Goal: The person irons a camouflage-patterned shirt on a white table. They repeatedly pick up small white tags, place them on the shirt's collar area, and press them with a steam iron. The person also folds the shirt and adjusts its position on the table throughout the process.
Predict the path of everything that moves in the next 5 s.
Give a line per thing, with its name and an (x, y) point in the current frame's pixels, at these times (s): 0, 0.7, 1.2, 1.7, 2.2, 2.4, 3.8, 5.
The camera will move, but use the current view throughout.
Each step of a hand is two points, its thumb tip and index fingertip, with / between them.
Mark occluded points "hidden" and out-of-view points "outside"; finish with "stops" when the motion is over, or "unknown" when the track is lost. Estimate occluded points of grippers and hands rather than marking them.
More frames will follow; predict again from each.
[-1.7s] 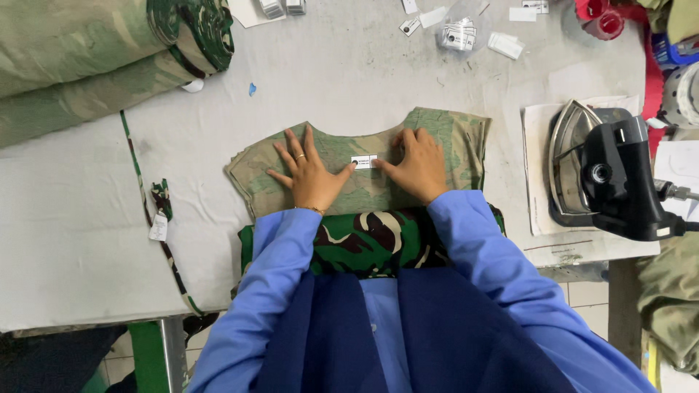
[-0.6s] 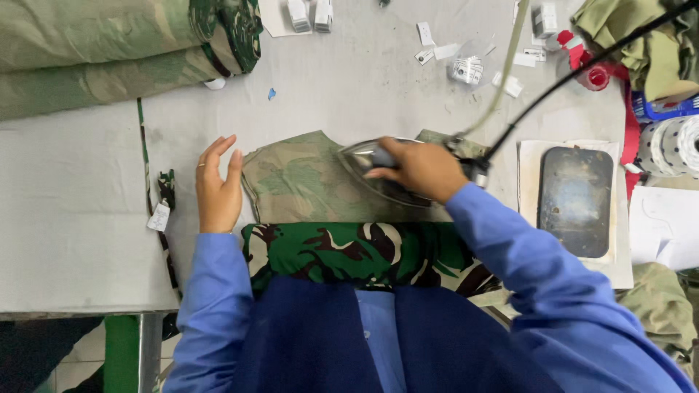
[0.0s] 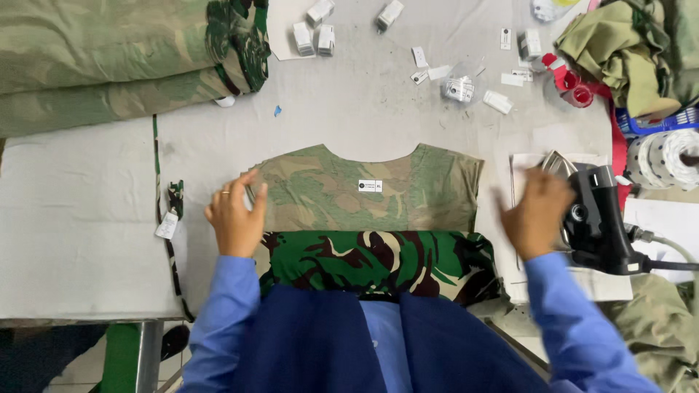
black and silver steam iron: (588, 213) (588, 213) (588, 213) (588, 213) (588, 213) (588, 213) (588, 213) (356, 185)
camouflage shirt panel: (371, 262) (369, 224) (370, 199) (363, 194) stops
small white size tag: hidden hidden hidden hidden (458, 84) (464, 85) (361, 181) (361, 182)
left hand: (265, 188)/(255, 176) (297, 228)/(299, 219) (298, 159)/(288, 159) (308, 173)/(275, 150) (298, 164)/(276, 147) (305, 167)/(287, 149) (351, 185)/(303, 146) (244, 160)/(231, 145)
right hand: (496, 193)/(524, 168) (449, 243)/(446, 228) (445, 165)/(445, 157) (450, 107)/(451, 98) (463, 80)/(466, 79) (461, 93)/(467, 76) (371, 186)/(388, 174) (315, 205)/(311, 173)

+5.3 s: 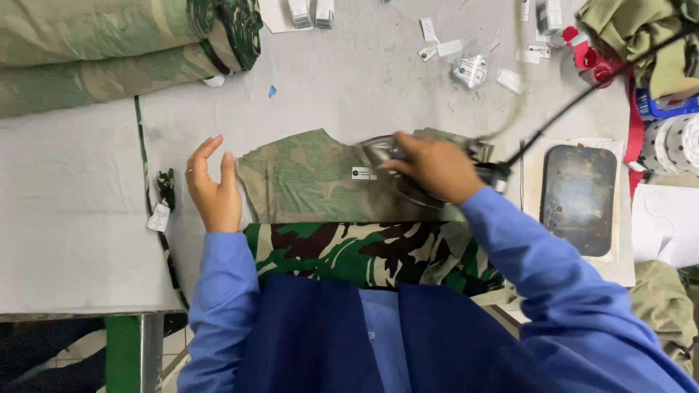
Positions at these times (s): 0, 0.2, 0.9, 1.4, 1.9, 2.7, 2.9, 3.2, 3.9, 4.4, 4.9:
black and silver steam iron: (426, 170) (547, 185) (590, 203) stops
camouflage shirt panel: (365, 253) (365, 253) (370, 249) (370, 248) (373, 247) (380, 242) (371, 187) stops
small white size tag: hidden hidden hidden hidden hidden hidden hidden hidden hidden (469, 72) (487, 61)
left hand: (227, 154)/(219, 139) (212, 174)/(207, 161) (369, 233)/(369, 228) (360, 249)/(359, 246) (302, 254)/(301, 253) (311, 258)/(281, 255) (294, 164)/(279, 160) (304, 146)/(292, 140) (336, 185)/(327, 147) (315, 169)/(294, 134) (314, 167)/(293, 134)
right hand: (386, 170)/(396, 141) (535, 144)/(557, 139) (383, 258)/(391, 258) (387, 255)/(390, 250) (465, 251)/(457, 248) (475, 257)/(477, 251) (461, 164)/(473, 154) (437, 143)/(444, 141) (474, 69)/(478, 64) (477, 79)/(476, 72) (482, 64)/(491, 59)

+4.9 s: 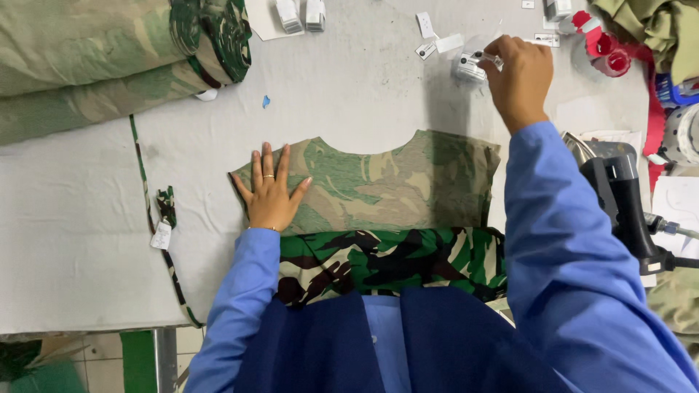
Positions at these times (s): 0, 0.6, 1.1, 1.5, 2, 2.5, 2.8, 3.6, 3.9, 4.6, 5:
black and silver steam iron: (617, 205) (617, 205) (617, 205) (617, 205) (617, 205) (591, 199) (585, 200) (362, 182) (426, 182) (600, 197) (607, 198)
small white size tag: (487, 58) (366, 179) stops
left hand: (309, 179)/(286, 146) (349, 186)/(303, 148) (354, 186)/(303, 146) (352, 187)/(303, 146) (347, 179)/(304, 144) (286, 176)/(256, 151) (283, 174)/(254, 149) (274, 172)/(247, 152) (283, 178)/(257, 155) (355, 258)/(353, 243) (369, 260)/(361, 241)
right hand: (482, 61)/(491, 56) (373, 184)/(394, 170) (373, 182)/(393, 171) (376, 183)/(394, 171) (393, 178)/(408, 165) (590, 164)/(614, 157) (583, 159)/(607, 160) (320, 200)/(322, 172) (389, 184)/(397, 159) (565, 154)/(617, 123) (384, 242)/(389, 240)

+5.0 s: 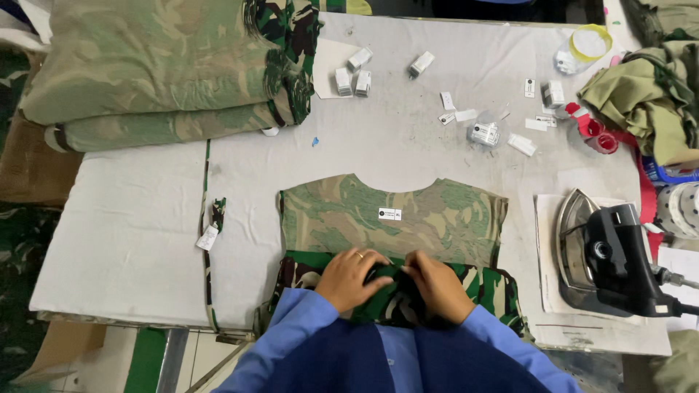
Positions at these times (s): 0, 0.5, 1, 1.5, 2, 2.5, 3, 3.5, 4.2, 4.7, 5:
camouflage shirt panel: (393, 284) (393, 238) (395, 228) (399, 223) stops
small white size tag: hidden hidden hidden hidden hidden hidden hidden (490, 130) (447, 171) (396, 218) (397, 216)
left hand: (391, 279)/(385, 263) (323, 229)/(330, 222) (325, 188)/(324, 192) (328, 187)/(320, 187) (366, 220)/(359, 189) (363, 213)/(351, 182) (348, 202)/(326, 174) (358, 209)/(332, 182) (368, 221)/(368, 201) (379, 215)/(348, 182) (388, 216)/(351, 179)
right hand: (404, 268)/(409, 268) (464, 242)/(457, 231) (461, 208)/(455, 205) (480, 193)/(485, 190) (448, 198)/(451, 191) (443, 200)/(448, 186) (435, 205)/(445, 187) (502, 130)/(501, 129) (443, 175)/(442, 159) (409, 220)/(428, 213) (408, 219)/(428, 211)

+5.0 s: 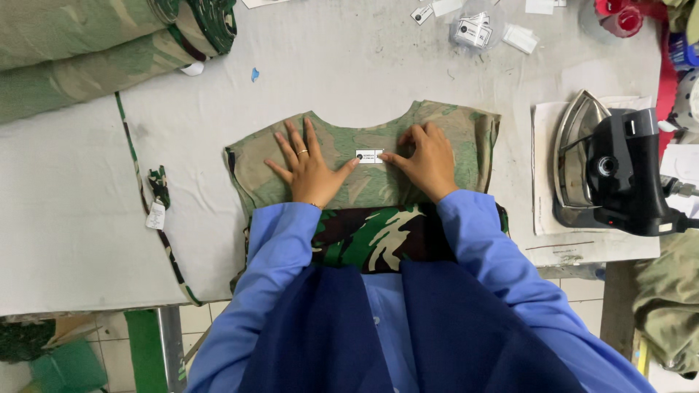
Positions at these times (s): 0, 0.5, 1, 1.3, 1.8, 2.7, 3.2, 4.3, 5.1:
black and silver steam iron: (609, 164) (609, 164) (611, 161) (568, 154) (391, 155) (611, 176) stops
camouflage shirt panel: (371, 238) (371, 238) (371, 238) (371, 238) (371, 238) (376, 237) (366, 185) (362, 167) (362, 169)
left hand: (357, 161)/(306, 120) (355, 165)/(306, 121) (288, 145)/(260, 120) (259, 144)/(246, 141) (253, 145)/(243, 149) (365, 233)/(363, 224) (265, 190)/(270, 178) (330, 153)/(299, 123) (327, 151)/(305, 118)
right hand: (383, 159)/(405, 146) (384, 159)/(406, 146) (614, 117)/(664, 108) (545, 128)/(578, 111) (346, 167)/(358, 135) (388, 245)/(389, 242) (474, 175)/(473, 152) (413, 148)/(422, 115) (480, 27)/(483, 18)

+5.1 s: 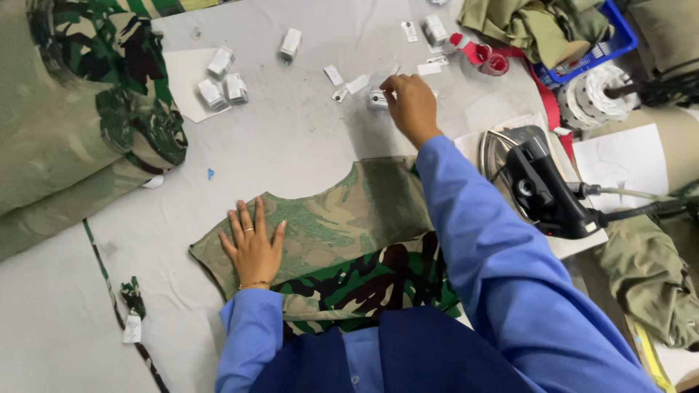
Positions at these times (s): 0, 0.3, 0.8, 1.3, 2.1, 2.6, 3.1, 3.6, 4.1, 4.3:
black and silver steam iron: (533, 183) (533, 183) (533, 183) (533, 183) (533, 183) (520, 180) (300, 230) (527, 181) (524, 196) (524, 196)
camouflage shirt panel: (349, 293) (349, 293) (349, 293) (349, 293) (349, 293) (349, 293) (349, 293) (345, 295) (336, 288) (327, 238)
small white size tag: (382, 96) (383, 98) (322, 216) (317, 224) (316, 223) (318, 225) (318, 225) (318, 225) (318, 225) hidden
left hand: (285, 225)/(259, 201) (286, 225)/(260, 201) (280, 224)/(246, 205) (305, 228)/(251, 210) (309, 233)/(251, 210) (226, 239)/(202, 222) (200, 248)/(183, 234) (319, 314)/(312, 314) (311, 313)/(290, 290) (243, 264)/(237, 254)
right hand: (386, 96)/(385, 90) (387, 101)/(389, 98) (324, 217)/(325, 215) (331, 221)/(349, 206) (330, 219)/(349, 205) (500, 148)/(518, 144) (257, 261)/(255, 237) (505, 145)/(525, 143) (366, 291)/(353, 279) (412, 197)/(408, 184)

